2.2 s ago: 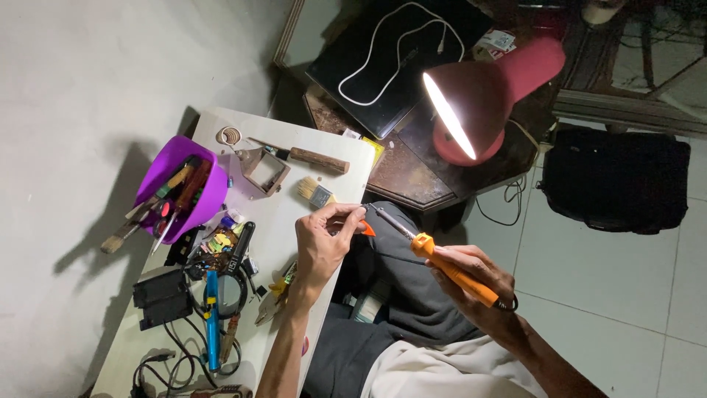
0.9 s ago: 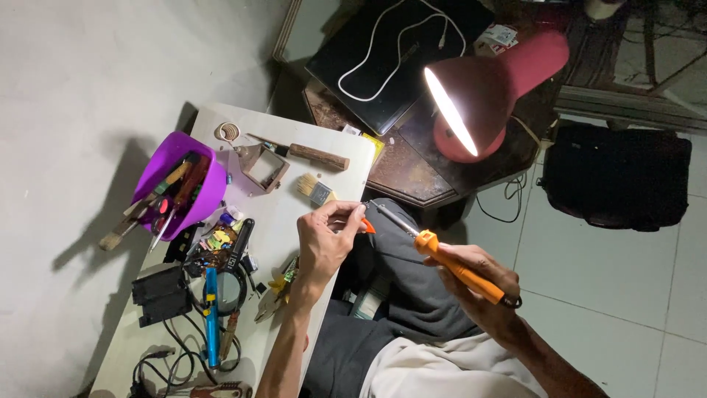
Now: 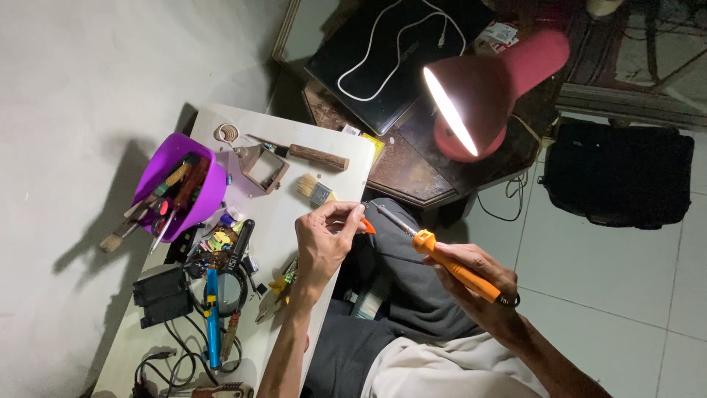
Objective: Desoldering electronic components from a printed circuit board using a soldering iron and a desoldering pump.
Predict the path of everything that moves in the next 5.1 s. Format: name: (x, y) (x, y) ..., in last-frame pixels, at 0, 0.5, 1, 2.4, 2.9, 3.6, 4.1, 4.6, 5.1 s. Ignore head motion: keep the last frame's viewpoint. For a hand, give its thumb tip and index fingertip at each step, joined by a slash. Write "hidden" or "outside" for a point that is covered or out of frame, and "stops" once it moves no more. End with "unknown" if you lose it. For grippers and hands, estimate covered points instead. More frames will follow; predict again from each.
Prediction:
right hand: (437, 272)/(439, 248) (434, 274)/(438, 251) (440, 275)/(441, 249) (441, 274)/(443, 249) (445, 271)/(445, 251) (459, 268)/(454, 244) (459, 271)/(456, 244) (447, 270)/(447, 246) (443, 273)/(446, 250)

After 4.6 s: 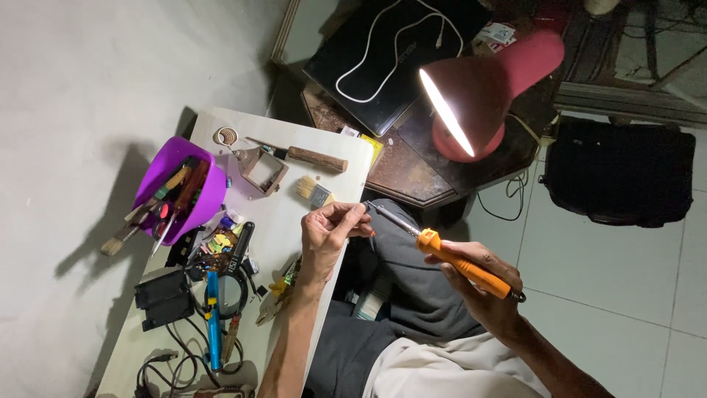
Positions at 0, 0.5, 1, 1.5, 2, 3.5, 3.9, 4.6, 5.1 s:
orange-handled soldering iron: (445, 252) (444, 255) (451, 248) (452, 249) (446, 254) (457, 241) (448, 254) stops
right hand: (444, 270)/(444, 247) (441, 273)/(443, 250) (448, 266)/(450, 242) (449, 268)/(450, 247) (443, 272)/(446, 250) (446, 257)/(450, 235) (437, 266)/(437, 249) (439, 268)/(438, 241) (427, 266)/(430, 246)

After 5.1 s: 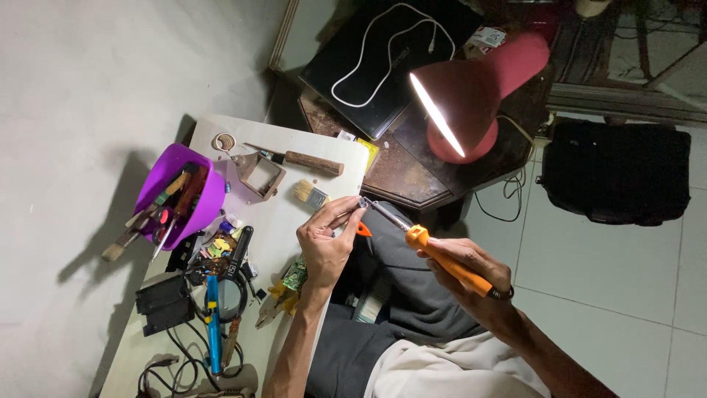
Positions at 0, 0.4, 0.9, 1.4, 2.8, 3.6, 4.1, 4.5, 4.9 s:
orange-handled soldering iron: (436, 251) (433, 249) (430, 228) (424, 241) (427, 240) (424, 245) stops
small black electronic component: (363, 202) (362, 201) (348, 198) (353, 197) stops
left hand: (365, 212)/(358, 200) (362, 210)/(357, 199) (350, 206)/(344, 195) (353, 208)/(347, 197) stops
right hand: (421, 265)/(424, 245) (418, 261)/(420, 244) (417, 242)/(417, 222) (416, 254)/(417, 239) (422, 253)/(418, 234) (419, 261)/(415, 242) stops

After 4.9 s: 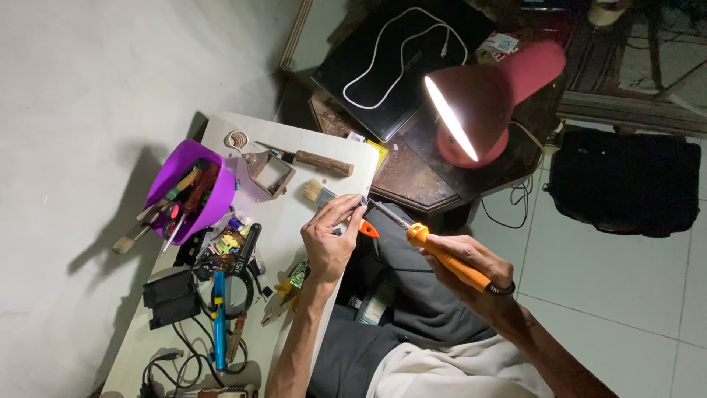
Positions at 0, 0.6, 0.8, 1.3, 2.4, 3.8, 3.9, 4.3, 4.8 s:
small black electronic component: (363, 200) (363, 201) (364, 201) (365, 201) (365, 201) hidden hidden (265, 174) (265, 174)
left hand: (365, 210)/(360, 199) (364, 209)/(359, 198) (365, 210)/(360, 198) (363, 207)/(362, 200) (359, 205)/(364, 203) (266, 169)/(269, 166) (264, 171)/(269, 166) (254, 188)/(251, 189) (221, 218)/(211, 220)
right hand: (425, 261)/(425, 241) (427, 263)/(427, 241) (425, 264)/(426, 242) (431, 263)/(431, 243) (425, 264)/(431, 241) (437, 265)/(438, 245) (436, 265)/(438, 245) (441, 263)/(442, 244) (433, 268)/(432, 249)

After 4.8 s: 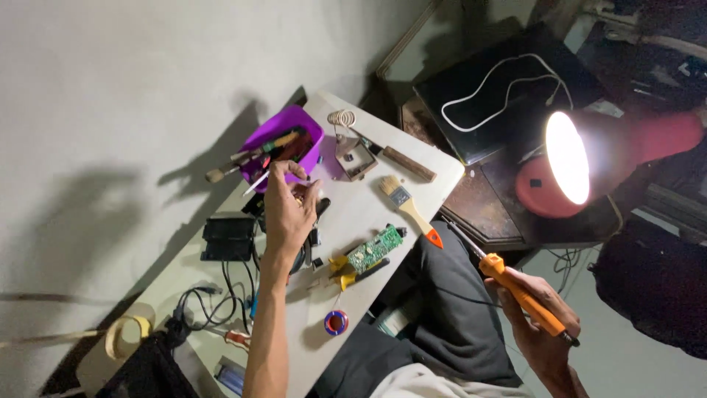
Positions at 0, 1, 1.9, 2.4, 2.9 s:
orange-handled soldering iron: (509, 281) (490, 298) (451, 219) (471, 232) (479, 231)
left hand: (316, 181)/(308, 180) outside outside (281, 397)/outside outside
right hand: (502, 293)/(507, 274) (483, 306)/(487, 289) (449, 227)/(450, 213) (474, 240)/(476, 219) (481, 240)/(485, 219)

